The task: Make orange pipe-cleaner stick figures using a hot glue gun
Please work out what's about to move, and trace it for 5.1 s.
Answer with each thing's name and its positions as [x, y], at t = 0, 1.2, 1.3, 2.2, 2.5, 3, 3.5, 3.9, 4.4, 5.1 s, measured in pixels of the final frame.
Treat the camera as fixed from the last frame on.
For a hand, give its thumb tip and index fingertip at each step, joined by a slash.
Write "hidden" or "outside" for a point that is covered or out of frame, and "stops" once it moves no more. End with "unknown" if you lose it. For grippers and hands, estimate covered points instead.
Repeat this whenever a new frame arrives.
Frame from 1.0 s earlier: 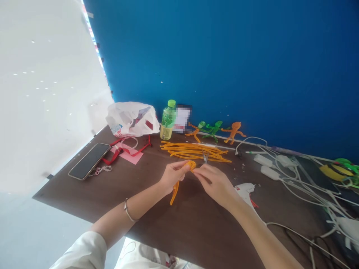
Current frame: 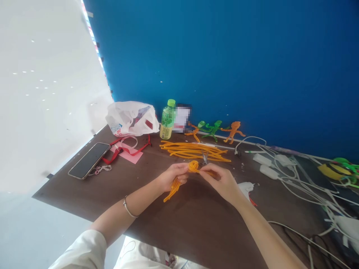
folded bundle of orange pipe cleaners: [181, 179] [179, 181] [179, 180] [176, 169] [184, 171] [188, 173] [188, 173] [189, 174] [191, 176] [179, 178]
curled orange pipe cleaner: hidden [194, 171] [195, 168] [200, 174] [216, 169] [200, 162] [207, 159] [205, 158] [206, 159] [192, 170]
left hand: [190, 168]/[194, 167] [189, 165]/[196, 176] [187, 163]/[194, 173] [186, 161]/[187, 161] [189, 170]/[193, 161] [191, 175]/[195, 171] [193, 177]/[196, 169] [192, 177]/[195, 172] [194, 180]/[195, 180] [185, 161]/[180, 171]
right hand: [199, 171]/[200, 174] [199, 171]/[201, 175] [200, 168]/[198, 169] [207, 178]/[208, 185] [223, 172]/[219, 179] [201, 169]/[196, 168] [196, 173]/[194, 172] [200, 172]/[197, 175] [204, 173]/[198, 172] [193, 171]/[192, 170]

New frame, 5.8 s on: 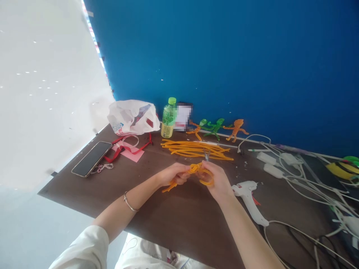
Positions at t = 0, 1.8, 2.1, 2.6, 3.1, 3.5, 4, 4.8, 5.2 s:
folded bundle of orange pipe cleaners: [181, 176] [177, 167] [177, 167] [176, 167] [178, 170] [184, 171] [193, 177] [194, 173] [218, 170]
curled orange pipe cleaner: [206, 176] hidden [239, 166] [223, 164] [281, 159] [257, 165] stops
left hand: [191, 166]/[182, 174] [183, 155]/[187, 161] [185, 157]/[187, 164] [184, 157]/[185, 163] [185, 158]/[183, 166] [190, 164]/[186, 170] [189, 161]/[186, 166] [191, 173]/[191, 164] [151, 146]/[148, 153]

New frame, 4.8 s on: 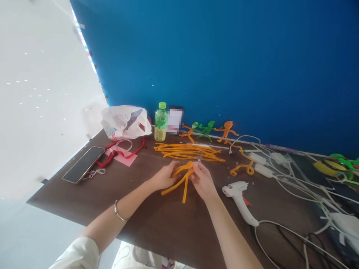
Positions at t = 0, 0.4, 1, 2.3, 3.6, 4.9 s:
folded bundle of orange pipe cleaners: [184, 175] [208, 171] [188, 172] [188, 177] [178, 178] [173, 175]
left hand: [182, 175]/[182, 166] [141, 150]/[139, 157] [89, 183]/[94, 169] [192, 168]/[192, 174] [184, 177]/[177, 187] [188, 170]/[185, 177]
right hand: [195, 163]/[193, 168] [225, 159]/[222, 162] [199, 165]/[198, 166] [195, 165]/[194, 170] [182, 176]/[184, 182] [189, 171]/[183, 172]

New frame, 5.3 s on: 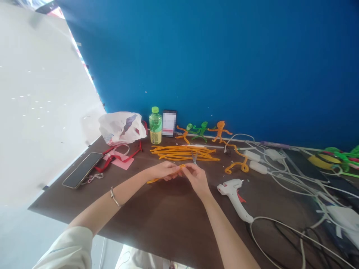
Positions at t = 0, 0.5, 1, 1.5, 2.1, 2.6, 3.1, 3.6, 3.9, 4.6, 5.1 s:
folded bundle of orange pipe cleaners: [173, 173] [175, 176] [176, 171] [176, 174] [166, 178] [169, 171] [175, 169] [178, 170] [176, 170] [177, 173] [178, 173]
left hand: [182, 167]/[180, 176] [182, 168]/[180, 176] [178, 164]/[180, 175] [174, 162]/[176, 164] [174, 160]/[175, 163] [167, 153]/[173, 155] [174, 163]/[174, 164] [176, 164]/[179, 166] [176, 165]/[179, 166] [175, 167]/[180, 165] [180, 172]/[187, 169]

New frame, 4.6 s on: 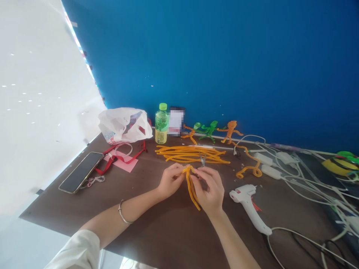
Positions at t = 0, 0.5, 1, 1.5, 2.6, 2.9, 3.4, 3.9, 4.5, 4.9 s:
folded bundle of orange pipe cleaners: [189, 180] [191, 180] [193, 181] [193, 180] [185, 173] [192, 172] [188, 172] [187, 174] stops
white hot glue gun: [247, 203] [247, 203] [247, 203] [247, 203] [247, 203] [247, 203] [247, 203] [290, 208] [294, 210] [281, 200]
left hand: [187, 173]/[192, 171] [194, 180]/[199, 175] [193, 183]/[198, 180] [184, 175]/[188, 174] [189, 171]/[189, 173] [193, 178]/[191, 183] [189, 176]/[186, 181] [188, 178]/[187, 181] [188, 179]/[185, 184] [189, 179]/[185, 185]
right hand: [195, 175]/[193, 170] [194, 174]/[194, 176] [197, 174]/[196, 175] [197, 174]/[194, 178] [191, 175]/[193, 179] [195, 172]/[195, 171] [230, 189]/[235, 187] [297, 223]/[288, 223] [292, 220]/[295, 224] [291, 201]/[297, 202]

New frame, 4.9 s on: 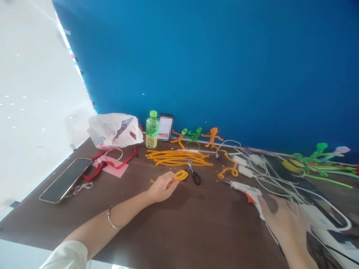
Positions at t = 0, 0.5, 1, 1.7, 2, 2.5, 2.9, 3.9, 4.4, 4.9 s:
folded bundle of orange pipe cleaners: [177, 178] [177, 186] [188, 181] [185, 179] [186, 176] [185, 181] [182, 180] stops
left hand: [177, 181]/[174, 186] [181, 179]/[182, 189] [180, 183]/[181, 184] [184, 180]/[185, 185] [185, 181]/[186, 189] [179, 183]/[177, 183] [176, 182]/[178, 179] [178, 184]/[176, 188] [178, 184]/[179, 178] [177, 184]/[178, 183]
right hand: [258, 195]/[263, 195] [180, 175]/[181, 177] [190, 174]/[191, 175] [189, 175]/[187, 177] [189, 175]/[191, 173] [196, 177]/[194, 182] [187, 177]/[188, 182] [191, 177]/[186, 182] [191, 175]/[187, 181] [187, 179]/[186, 177]

